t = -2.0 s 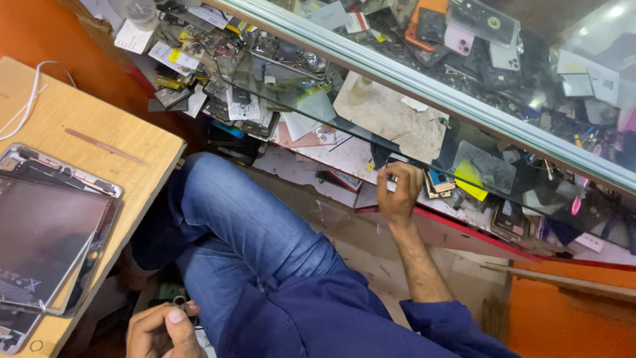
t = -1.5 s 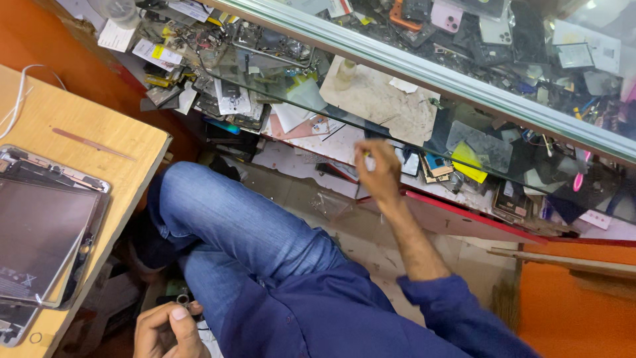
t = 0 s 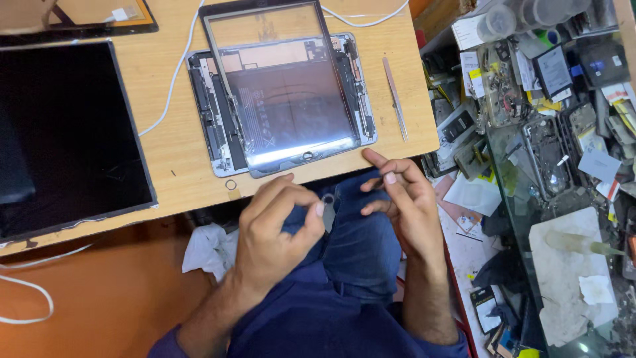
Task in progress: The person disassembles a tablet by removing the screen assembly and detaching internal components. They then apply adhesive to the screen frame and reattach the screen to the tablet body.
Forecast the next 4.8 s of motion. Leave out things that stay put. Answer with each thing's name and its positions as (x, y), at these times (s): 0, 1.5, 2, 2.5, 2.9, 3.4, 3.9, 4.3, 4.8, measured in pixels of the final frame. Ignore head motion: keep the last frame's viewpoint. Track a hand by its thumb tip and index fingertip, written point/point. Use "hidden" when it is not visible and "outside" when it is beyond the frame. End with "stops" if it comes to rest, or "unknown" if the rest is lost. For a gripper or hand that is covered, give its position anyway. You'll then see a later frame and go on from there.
home button with flex cable: (327, 202) (327, 184) (330, 177) stops
small razor blade: hidden (351, 180) (351, 180) (338, 182) (337, 182) (334, 179) (332, 177) (334, 181) (336, 182)
left hand: (312, 201)/(306, 203) (319, 187)/(312, 190) (325, 178)/(313, 186) (325, 176)/(312, 186) stops
right hand: (393, 177)/(385, 172) (354, 185)/(362, 169) (355, 185)/(363, 177) (337, 184)/(345, 183) (334, 186)/(341, 184) (337, 183)/(339, 183) (336, 182)/(336, 179) (341, 182)/(345, 175) (338, 183)/(345, 179)

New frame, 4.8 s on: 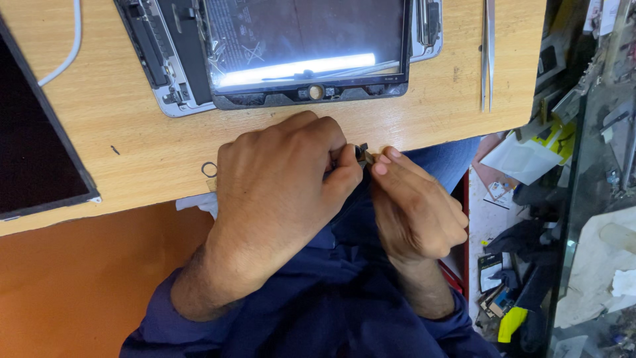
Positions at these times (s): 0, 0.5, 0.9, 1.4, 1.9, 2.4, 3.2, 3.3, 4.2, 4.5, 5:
small razor blade: (369, 158) (364, 154) (362, 149) (362, 143) (400, 144) (366, 157) (361, 144) (362, 144) (448, 138) (454, 138) (494, 159)
left hand: (351, 151)/(324, 164) (351, 151)/(324, 164) (351, 152)/(326, 163) (350, 149)/(328, 162) (350, 151)/(328, 162) (350, 152)/(326, 165) (349, 152)/(327, 162) (350, 152)/(327, 162) (352, 160)/(336, 167) stops
right hand: (371, 158)/(385, 161) (373, 160)/(376, 157) (370, 164)/(368, 156) (373, 163)/(368, 154) (402, 148)/(419, 145) (367, 159)/(379, 158) (373, 163)/(367, 148) (375, 160)/(371, 149) (447, 151)/(459, 141) (460, 156)/(464, 132) (481, 166)/(486, 143)

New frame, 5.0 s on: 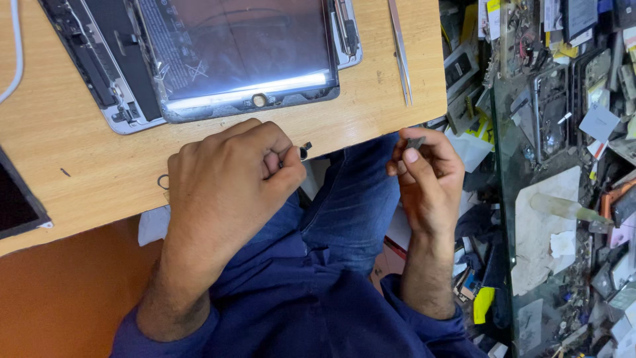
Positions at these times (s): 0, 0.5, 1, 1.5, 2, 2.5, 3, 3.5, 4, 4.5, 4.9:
home button with flex cable: (303, 152) (304, 153) (304, 153) (306, 152) (305, 151) (305, 151) (306, 155) (313, 149) (312, 159) (330, 193) (336, 207)
small razor blade: (414, 143) (404, 138) (393, 132) (414, 137) (434, 142) hidden hidden hidden outside stops
left hand: (291, 158)/(283, 165) (291, 156)/(282, 162) (292, 154)/(281, 165) (294, 154)/(284, 162) (294, 153)/(284, 161) (291, 152)/(282, 160) (294, 160)/(283, 168) (300, 150)/(292, 153) (294, 165)/(287, 168) (312, 202)/(310, 200) (309, 212)/(311, 202)
right hand: (406, 151)/(406, 131) (396, 137)/(393, 125) (401, 134)/(402, 129) (406, 140)/(395, 124) (427, 145)/(429, 129) (390, 135)/(401, 119) (429, 197)/(441, 192) (488, 22)/(481, 7) (348, 150)/(349, 128) (345, 178)/(350, 160) (350, 196)/(356, 183)

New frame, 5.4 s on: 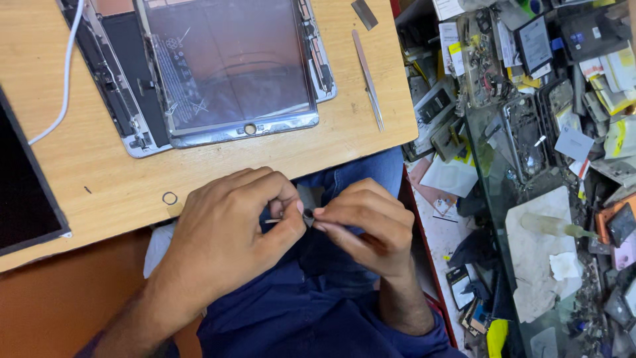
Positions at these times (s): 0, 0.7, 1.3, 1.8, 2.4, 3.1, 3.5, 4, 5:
home button with flex cable: (307, 217) (296, 166) (287, 165) (279, 175) (278, 173) (298, 179) (294, 162) (297, 155) (295, 153)
small razor blade: (365, 14) (365, 14) (365, 14) (368, 46) (394, 136) (352, 174) (340, 173) (313, 170) (307, 169)
left hand: (299, 210)/(285, 209) (285, 199)/(279, 186) (281, 193)/(284, 180) (297, 191)/(301, 181) (298, 194)/(293, 188) (318, 205)/(326, 194) (312, 193)/(316, 181) (307, 190)/(313, 181) (302, 188)/(310, 175)
right hand: (315, 223)/(323, 209) (322, 174)/(323, 171) (360, 131)/(364, 122) (397, 80)/(372, 56) (396, 145)/(399, 141) (351, 171)/(364, 176) (339, 168)/(349, 171) (317, 174)/(316, 170) (313, 171)/(311, 165)

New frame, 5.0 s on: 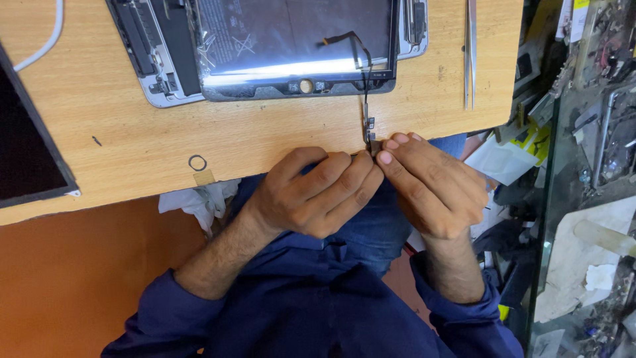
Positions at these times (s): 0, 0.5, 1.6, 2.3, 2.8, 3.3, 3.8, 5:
small razor blade: (376, 148) (374, 147) (384, 144) (384, 143) (384, 140) (388, 146) (384, 143) (391, 137)
left hand: (365, 173)/(380, 160) (364, 170)/(379, 156) (361, 167)/(375, 159) (367, 164)/(370, 149) stops
right hand: (385, 154)/(385, 147) (387, 153)/(384, 146) (387, 157)/(390, 152) (393, 153)/(385, 147) (391, 153)/(384, 146) (393, 149)/(397, 150) (390, 147)/(394, 145) (404, 131)/(409, 135)

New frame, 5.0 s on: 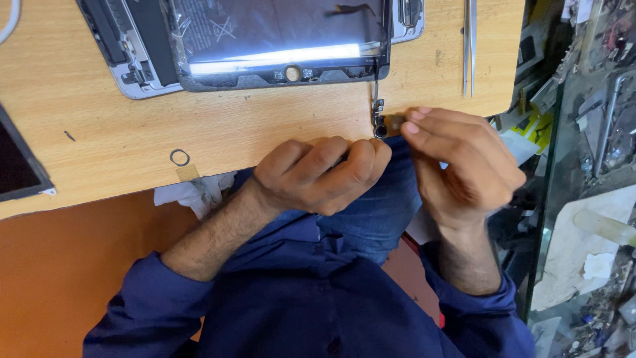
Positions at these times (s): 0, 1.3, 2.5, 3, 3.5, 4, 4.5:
home button with flex cable: (379, 110) (380, 115) (377, 118) (381, 121) (381, 125) (379, 125) (390, 132)
small razor blade: (393, 124) (491, 26) stops
left hand: (370, 152)/(367, 140) (370, 155)/(370, 144) (366, 153)/(362, 148) (369, 158)/(366, 148) (374, 164)/(372, 152) (365, 163)/(367, 155) (368, 165)/(376, 169)
right hand: (406, 118)/(411, 122) (477, 76)/(481, 56) (400, 107)/(413, 98) (393, 129)/(409, 114) (377, 144)/(402, 120) (444, 143)/(462, 139) (444, 208)/(460, 200)

